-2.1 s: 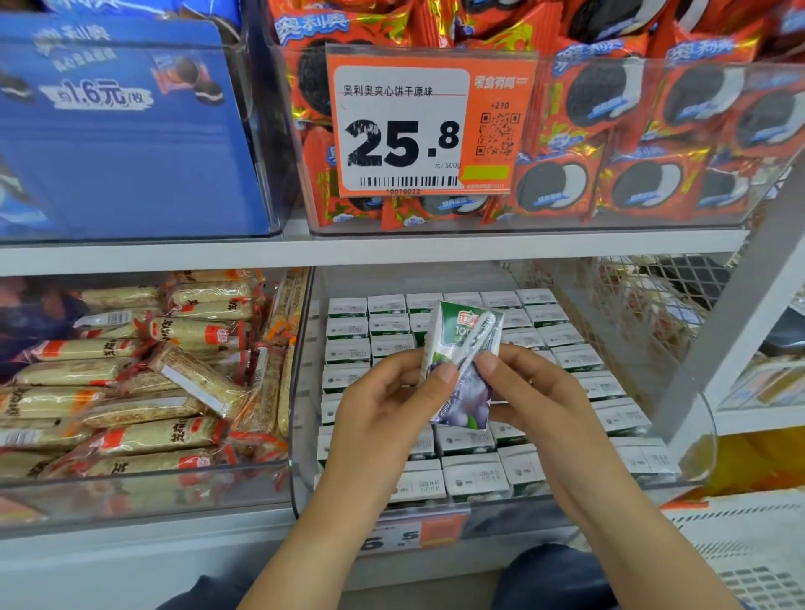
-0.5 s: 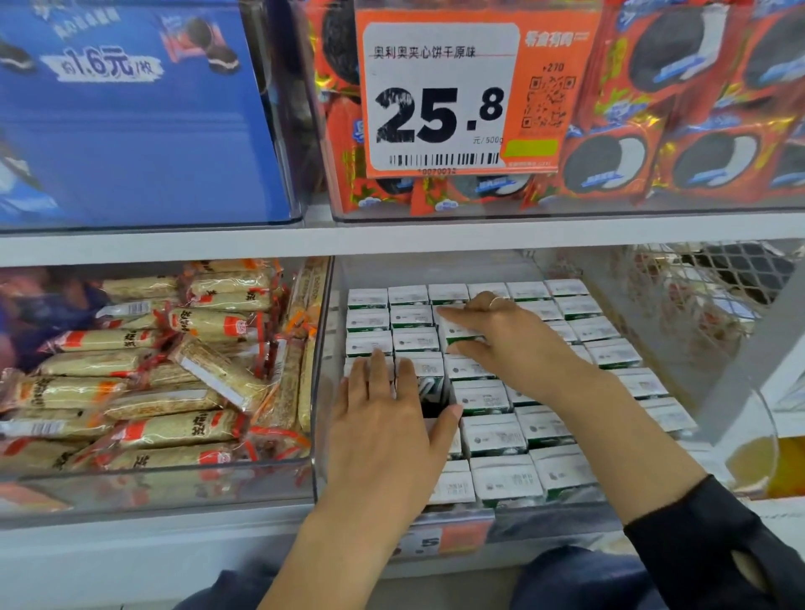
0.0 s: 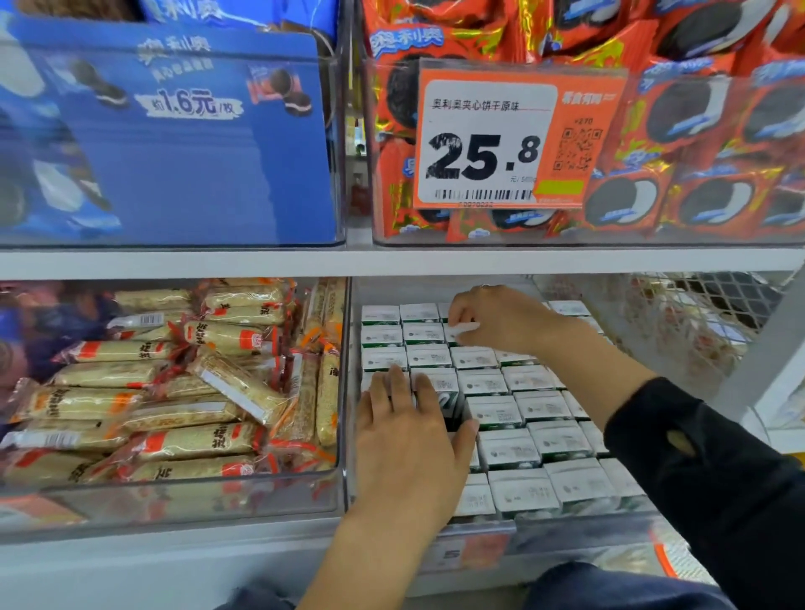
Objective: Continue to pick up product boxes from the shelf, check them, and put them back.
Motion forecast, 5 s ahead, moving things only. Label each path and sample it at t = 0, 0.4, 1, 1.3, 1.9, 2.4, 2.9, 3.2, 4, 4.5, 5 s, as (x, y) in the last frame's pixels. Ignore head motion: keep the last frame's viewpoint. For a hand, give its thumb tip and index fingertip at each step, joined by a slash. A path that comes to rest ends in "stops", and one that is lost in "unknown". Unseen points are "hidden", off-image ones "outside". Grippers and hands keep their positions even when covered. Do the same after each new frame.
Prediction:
grape juice carton: (462, 332) (458, 328) (546, 394) (571, 397) (551, 374) (540, 357) (530, 368) (524, 372) (541, 374) (548, 373) (519, 354)
left hand: (471, 415)/(418, 364) (469, 415)/(416, 362) (492, 380)/(477, 348) (541, 396)/(530, 389) (508, 384)/(501, 353) (509, 384)/(487, 332) (545, 400)/(492, 333) (538, 424)/(501, 363) (536, 425)/(514, 352) (553, 414)/(530, 352) (530, 384)/(501, 348)
right hand: (454, 334)/(448, 321) (448, 336)/(446, 314) (571, 337)/(545, 359) (559, 342)/(524, 361) (549, 360)/(514, 336) (527, 381)/(518, 316) (539, 377)/(517, 337) (551, 396)/(517, 330) (519, 417)/(525, 322) (575, 335)/(520, 372) (559, 344)/(504, 391)

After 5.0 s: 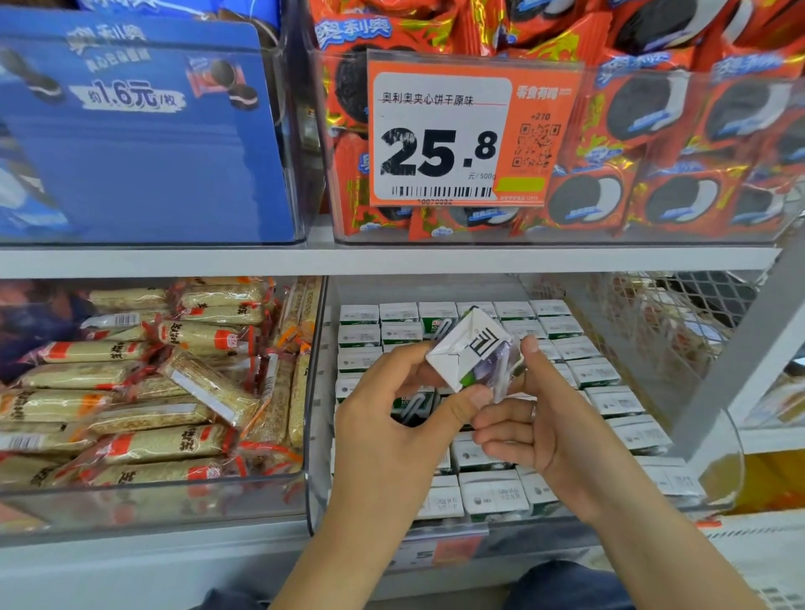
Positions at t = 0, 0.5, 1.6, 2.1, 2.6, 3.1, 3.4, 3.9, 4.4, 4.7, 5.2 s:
grape juice carton: (475, 355) (507, 342) (443, 327) stops
grape juice carton: (438, 309) (438, 309) (438, 309) (438, 309) (430, 310) (437, 302) (489, 356) (474, 378) (476, 363) (471, 356) (467, 362)
left hand: (493, 385)/(467, 349) (475, 400)/(429, 327) (444, 405)/(402, 353) (444, 406)/(406, 356) (443, 407)/(405, 356) (445, 403)/(405, 354) (448, 368)/(410, 319) (458, 380)/(469, 385) (470, 400)/(459, 343) (452, 391)/(442, 331) (455, 390)/(452, 338)
right hand: (528, 344)/(476, 391) (507, 336)/(519, 328) (436, 335)/(436, 309) (442, 301)/(437, 287) (419, 311)/(429, 296) (448, 275)/(451, 282) (524, 319)/(507, 310) (538, 343)/(489, 350) (509, 358)/(495, 307) (501, 373)/(497, 307) (502, 380)/(495, 312)

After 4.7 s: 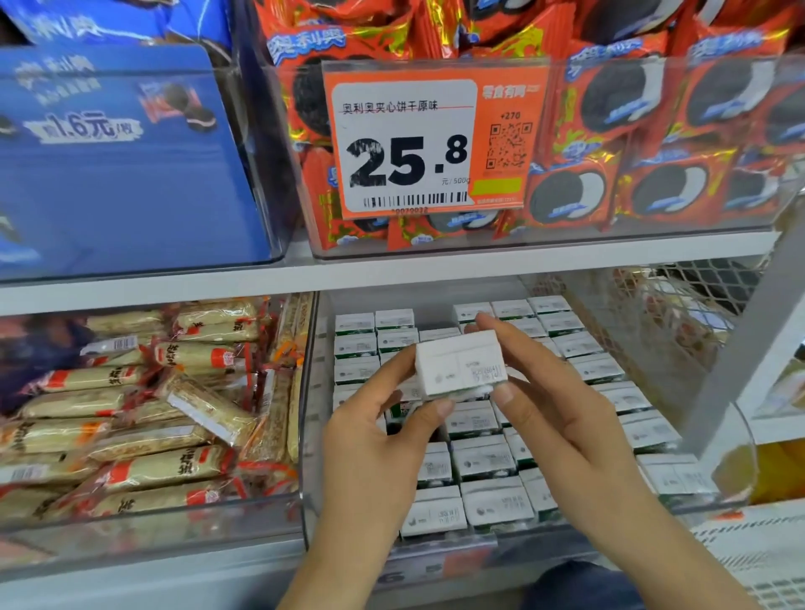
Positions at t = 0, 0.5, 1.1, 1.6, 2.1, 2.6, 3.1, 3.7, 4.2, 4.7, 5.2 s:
grape juice carton: (460, 365) (457, 371) (456, 371) (462, 375) (469, 379) (460, 374) (465, 380) (445, 376) (463, 398) (481, 381) (452, 371)
left hand: (447, 400)/(433, 339) (449, 399)/(443, 346) (448, 399)/(443, 351) (481, 398)/(456, 353) (499, 409)/(471, 352) (471, 399)/(457, 360) (489, 425)/(450, 356) (498, 417)/(439, 337) (471, 432)/(471, 349) (500, 419)/(463, 335) (500, 405)/(425, 335)
right hand: (492, 380)/(483, 313) (494, 388)/(482, 318) (492, 391)/(477, 319) (497, 368)/(476, 319) (486, 379)/(479, 338) (488, 368)/(475, 331) (492, 376)/(470, 345) (474, 377)/(459, 377) (468, 400)/(463, 331) (479, 384)/(472, 328) (498, 374)/(462, 336)

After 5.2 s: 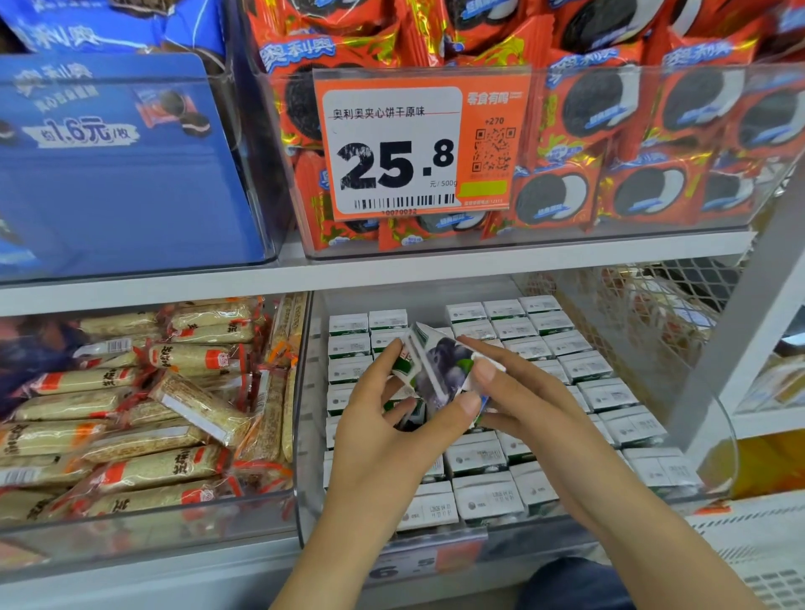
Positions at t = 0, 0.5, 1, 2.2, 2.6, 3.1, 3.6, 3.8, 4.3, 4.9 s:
grape juice carton: (443, 369) (462, 377) (475, 376) (426, 316) stops
grape juice carton: (465, 311) (465, 311) (465, 311) (465, 311) (458, 309) (458, 311) (458, 307) (460, 305) (462, 303) (472, 328)
left hand: (489, 400)/(416, 334) (448, 389)/(452, 360) (469, 382)/(464, 338) (437, 413)/(386, 364) (439, 414)/(387, 363) (438, 411)/(387, 363) stops
right hand: (486, 370)/(452, 334) (475, 390)/(455, 352) (464, 397)/(468, 338) (466, 308)/(465, 296) (448, 315)/(451, 301) (455, 307)/(466, 294) (458, 302)/(466, 295) (459, 298)/(466, 288) (470, 282)/(477, 280) (509, 295)/(501, 295)

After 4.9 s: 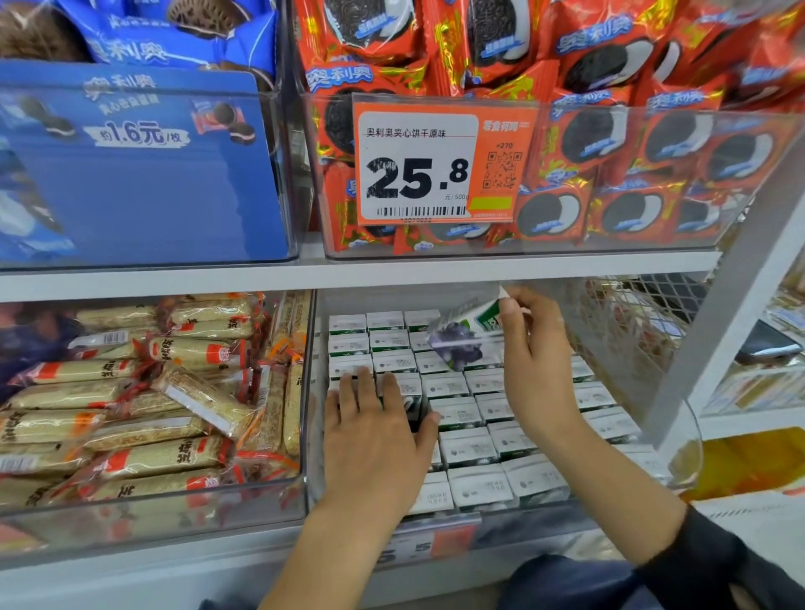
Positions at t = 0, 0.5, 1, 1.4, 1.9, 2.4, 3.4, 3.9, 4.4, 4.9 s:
grape juice carton: (474, 328) (474, 419) (471, 395) (467, 388) (478, 398) (484, 383) (482, 385) (481, 374) (478, 379) (473, 373)
left hand: (432, 403)/(383, 358) (485, 406)/(486, 386) (460, 372)/(474, 361) (451, 366)/(477, 385) (487, 407)/(484, 383) (494, 422)/(484, 379) (474, 403)/(466, 370) (467, 402)/(450, 363) (449, 408)/(444, 367) (462, 402)/(447, 365)
right hand: (504, 300)/(497, 301) (499, 371)/(472, 367) (490, 398)/(473, 367) (498, 385)/(481, 357) (494, 389)/(479, 368) (496, 375)/(490, 344) (509, 381)/(504, 354) (510, 384)/(507, 331) (494, 399)/(498, 335) (497, 380)/(506, 329)

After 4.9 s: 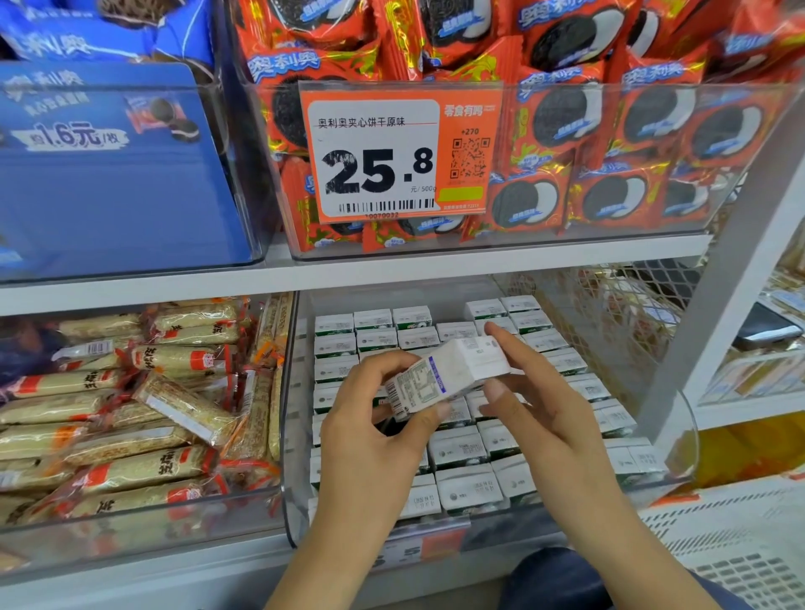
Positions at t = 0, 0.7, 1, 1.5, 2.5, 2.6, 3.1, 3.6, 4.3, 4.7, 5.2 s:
grape juice carton: (447, 375) (467, 384) (427, 383) (429, 384) (492, 355) (494, 330) (455, 299) (455, 311) (443, 310) stops
grape juice carton: (457, 331) (457, 331) (457, 331) (457, 331) (457, 331) (457, 331) (457, 331) (457, 331) (445, 329) (443, 313) (480, 399)
left hand: (445, 402)/(427, 365) (483, 420)/(453, 364) (457, 398)/(405, 351) (465, 415)/(422, 352) (447, 383)/(428, 336) (444, 390)/(406, 343) (438, 405)/(398, 357) (438, 405)/(400, 356) (438, 402)/(401, 356) (438, 405)/(399, 356) (419, 362)/(418, 331)
right hand: (479, 379)/(486, 325) (509, 377)/(483, 363) (477, 386)/(461, 371) (463, 395)/(438, 387) (501, 367)/(516, 329) (499, 340)/(518, 307) (459, 306)/(448, 267) (451, 314)/(446, 304) (439, 334)/(443, 312) (466, 313)/(476, 281) (518, 353)/(490, 378)

